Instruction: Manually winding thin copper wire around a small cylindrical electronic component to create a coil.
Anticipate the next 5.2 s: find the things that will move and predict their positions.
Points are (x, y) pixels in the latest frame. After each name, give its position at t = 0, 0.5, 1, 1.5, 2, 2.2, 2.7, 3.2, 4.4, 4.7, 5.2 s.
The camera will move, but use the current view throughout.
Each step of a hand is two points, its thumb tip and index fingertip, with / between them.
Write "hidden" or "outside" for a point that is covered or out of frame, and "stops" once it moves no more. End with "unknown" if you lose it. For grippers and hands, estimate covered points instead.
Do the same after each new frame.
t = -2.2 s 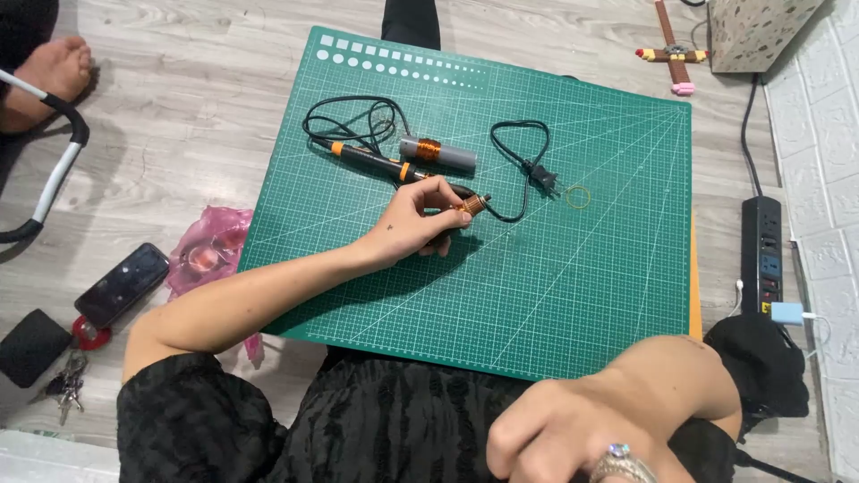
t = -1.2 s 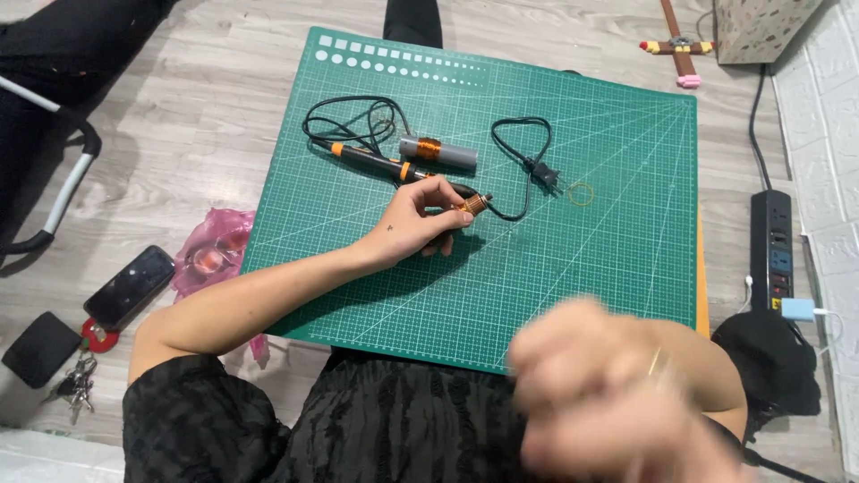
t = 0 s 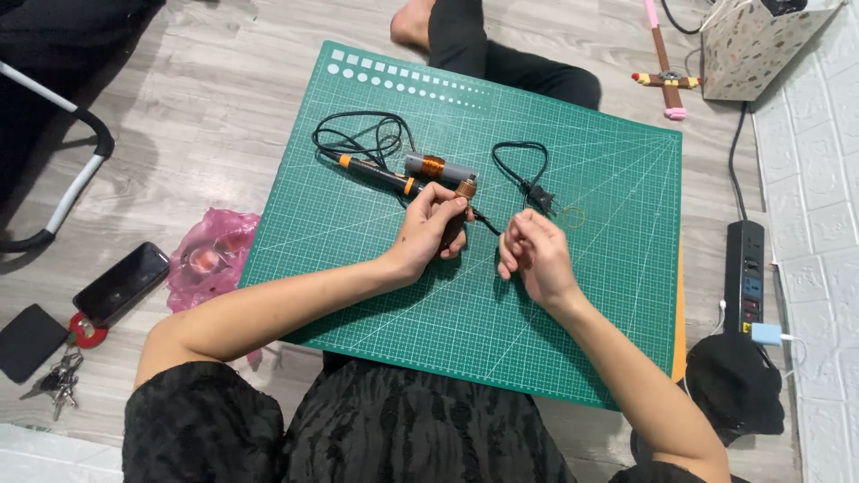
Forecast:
brown-handled cylindrical tool with copper-colored end: (455, 219) (471, 228) (469, 218) (463, 224) (455, 218) (450, 210) (420, 168) (445, 192) (444, 200) (425, 178) (463, 220)
small loose coil of copper wire: hidden hidden hidden hidden (456, 247) (455, 241) (429, 200) (450, 228) (466, 256) (483, 249) hidden
left hand: (461, 198)/(458, 200) (480, 215)/(477, 212) (474, 201)/(470, 200) (470, 199)/(479, 198) (451, 186)/(464, 186) (440, 181)/(453, 178) (410, 139)/(420, 132) (437, 163)/(450, 159) (434, 182)/(446, 166) (419, 154)/(428, 136) (470, 207)/(478, 203)
right hand: (519, 216)/(517, 234) (537, 203)/(530, 221) (509, 219)/(527, 187) (463, 266)/(469, 262) (490, 260)/(473, 269) (494, 260)/(483, 273) (495, 275)/(492, 269) (483, 237)/(495, 241) (460, 266)/(459, 250) (477, 256)/(476, 237) (562, 219)/(550, 197)

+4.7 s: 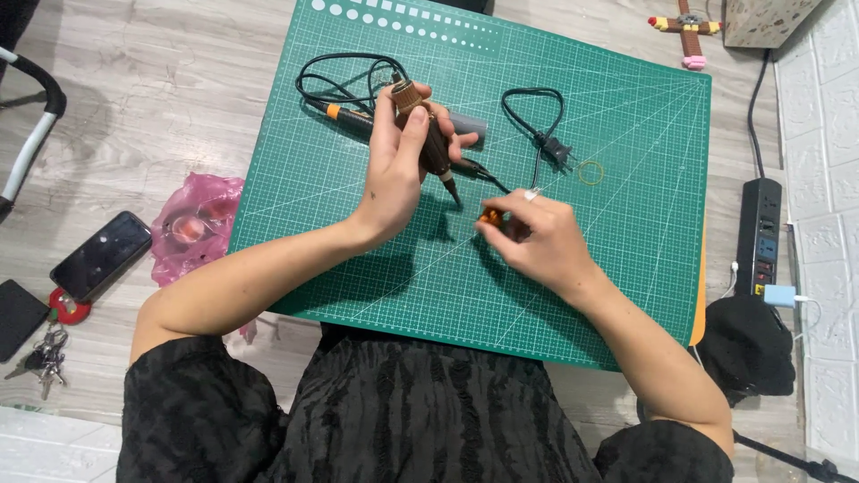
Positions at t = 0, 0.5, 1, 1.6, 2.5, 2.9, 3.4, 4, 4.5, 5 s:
brown-handled cylindrical tool with copper-colored end: (428, 138) (468, 185) (466, 178) (484, 194) (490, 216) (491, 228) (487, 224) (480, 190) (478, 199) (485, 220)
small loose coil of copper wire: (491, 217) hidden hidden hidden hidden hidden (559, 195) (541, 227) (550, 219) (552, 195)
left hand: (421, 110)/(431, 89) (477, 171)/(485, 166) (473, 166)/(483, 153) (490, 204)/(503, 171) (504, 231)/(507, 213) (480, 240)/(491, 220) (481, 229)/(496, 208) (489, 200)/(484, 179) (492, 209)/(491, 186) (492, 233)/(501, 200)
right hand: (485, 225)/(484, 204) (577, 182)/(564, 158) (553, 202)/(538, 194) (518, 207)/(514, 205) (520, 217)/(520, 213) (520, 202)/(517, 208) (513, 211)/(521, 220) (524, 207)/(507, 205) (527, 212)/(513, 205) (527, 196)/(525, 203)

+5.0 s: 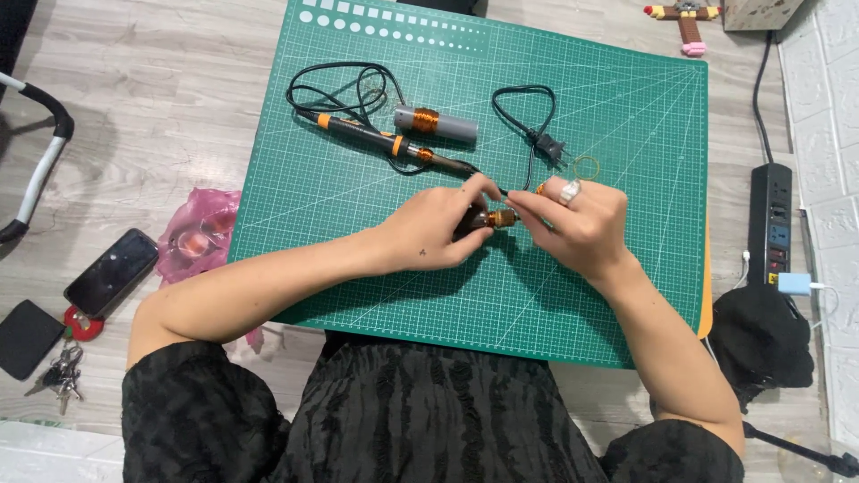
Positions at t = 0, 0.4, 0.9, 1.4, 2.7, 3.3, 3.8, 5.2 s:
brown-handled cylindrical tool with copper-colored end: (476, 219) (474, 204) (470, 186) (473, 185) (474, 193) (482, 231) (472, 216) (477, 205)
left hand: (484, 232)/(492, 198) (484, 215)/(486, 194) (482, 195)/(482, 174) (486, 196)/(487, 175) (490, 206)/(491, 185) (495, 245)/(502, 229) (486, 230)/(490, 207) (492, 217)/(493, 185)
right hand: (517, 192)/(515, 200) (511, 210)/(509, 214) (523, 207)/(494, 196) (528, 193)/(505, 197) (523, 197)/(515, 212) (515, 198)/(511, 201) (504, 204)/(512, 209) (520, 201)/(512, 208)

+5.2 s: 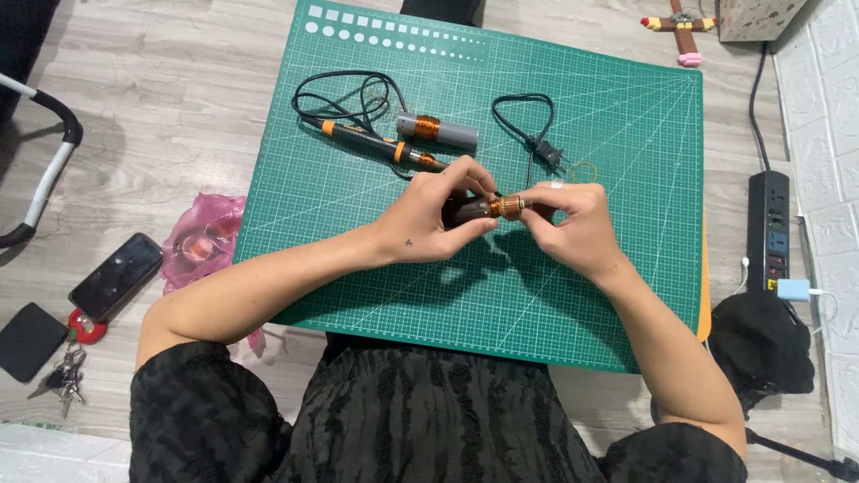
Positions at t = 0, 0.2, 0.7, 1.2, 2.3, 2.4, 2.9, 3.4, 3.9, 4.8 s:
brown-handled cylindrical tool with copper-colored end: (476, 209) (480, 225) (472, 211) (469, 191) (474, 213) (472, 200) (474, 200) (469, 187) (477, 219) (467, 192)
small loose coil of copper wire: hidden hidden hidden hidden (536, 236) (539, 237) (540, 225) (542, 215) hidden hidden
left hand: (492, 221)/(493, 190) (489, 238)/(497, 199) (485, 221)/(489, 201) (483, 202)/(483, 180) (480, 224)/(483, 207) (480, 214)/(481, 197) (490, 211)/(492, 190) (486, 197)/(488, 177) (492, 231)/(496, 212) (479, 205)/(478, 185)
right hand: (519, 206)/(511, 212) (511, 207)/(508, 210) (503, 207)/(502, 213) (514, 210)/(499, 209) (499, 217)/(498, 222) (504, 219)/(500, 223) (511, 207)/(505, 212) (515, 203)/(503, 202) (513, 203)/(507, 203) (506, 208)/(493, 210)

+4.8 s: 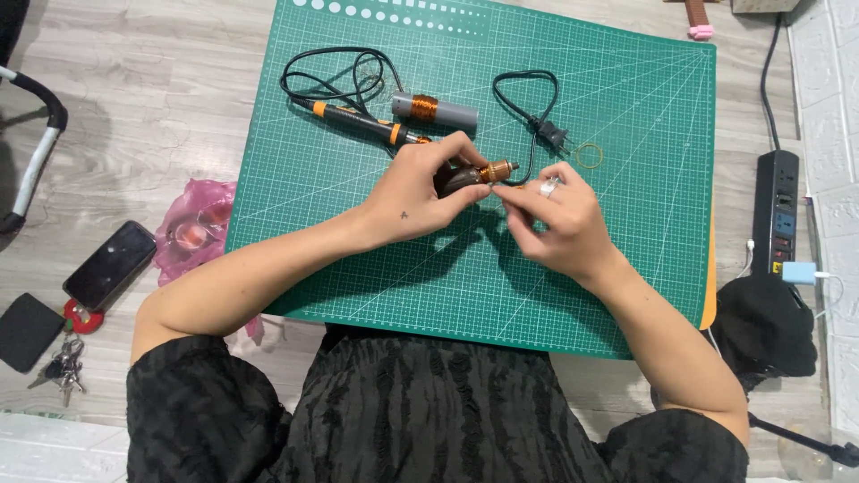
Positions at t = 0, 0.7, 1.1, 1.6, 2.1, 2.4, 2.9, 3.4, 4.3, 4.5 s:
brown-handled cylindrical tool with copper-colored end: (468, 177) (474, 216) (471, 187) (474, 203) (468, 203) (465, 179) (465, 173) (459, 166) (448, 138) (448, 137)
left hand: (481, 191)/(480, 170) (483, 233)/(493, 204) (482, 198)/(484, 177) (492, 213)/(494, 196) (478, 214)/(486, 192) (479, 190)/(478, 175) (470, 187)/(475, 165) (466, 176)/(469, 157) (469, 141)/(468, 121) (469, 143)/(470, 121)
right hand: (510, 194)/(495, 197) (509, 193)/(512, 191) (498, 201)/(498, 202) (518, 199)/(511, 197) (502, 194)/(504, 198) (506, 195)/(496, 194) (502, 193)/(499, 191) (498, 197)/(513, 201) (523, 175)/(506, 177) (525, 180)/(497, 171)

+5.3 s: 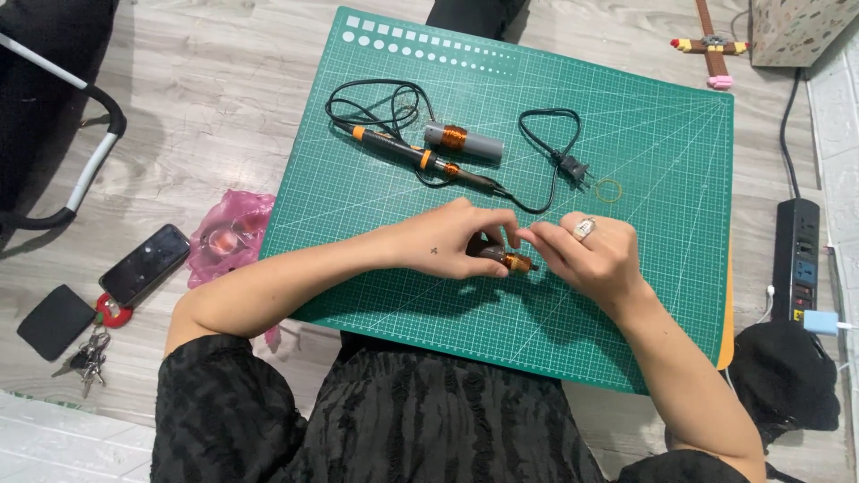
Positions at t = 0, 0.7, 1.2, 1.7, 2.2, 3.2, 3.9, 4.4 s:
brown-handled cylindrical tool with copper-colored end: (493, 254) (494, 216) (487, 259) (488, 216) (496, 225) (488, 220) (502, 245) (500, 245)
left hand: (502, 271)/(510, 243) (510, 227)/(511, 211) (495, 277)/(509, 247) (500, 226)/(502, 207) (512, 239)/(518, 219) (502, 226)/(504, 216) (510, 261)/(534, 231) (505, 258)/(522, 222)
right hand: (531, 225)/(538, 226) (531, 220)/(520, 226) (532, 218)/(531, 220) (524, 234)/(516, 242) (543, 231)/(518, 215) (515, 228)/(520, 231) (534, 230)/(533, 228) (528, 219)/(544, 225)

